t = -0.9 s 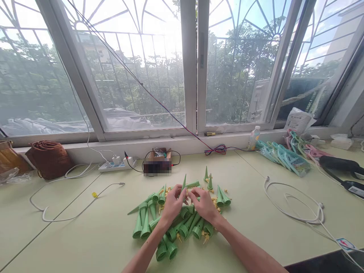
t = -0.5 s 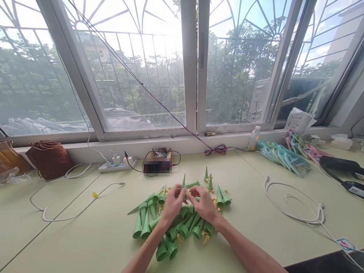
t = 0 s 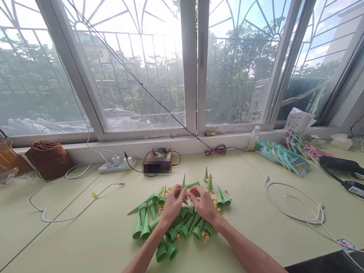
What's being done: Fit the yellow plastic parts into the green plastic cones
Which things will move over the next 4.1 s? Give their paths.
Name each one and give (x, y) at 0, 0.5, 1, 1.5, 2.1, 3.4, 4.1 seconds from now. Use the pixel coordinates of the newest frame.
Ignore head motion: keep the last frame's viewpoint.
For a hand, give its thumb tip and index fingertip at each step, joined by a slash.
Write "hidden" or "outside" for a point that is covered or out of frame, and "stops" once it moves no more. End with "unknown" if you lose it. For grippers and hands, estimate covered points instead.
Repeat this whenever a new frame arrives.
right hand: (189, 192)/(189, 197) (190, 191)/(192, 202) (189, 191)/(191, 203) (188, 192)/(189, 202) (189, 192)/(190, 202) (194, 186)/(198, 200) (197, 183)/(203, 196)

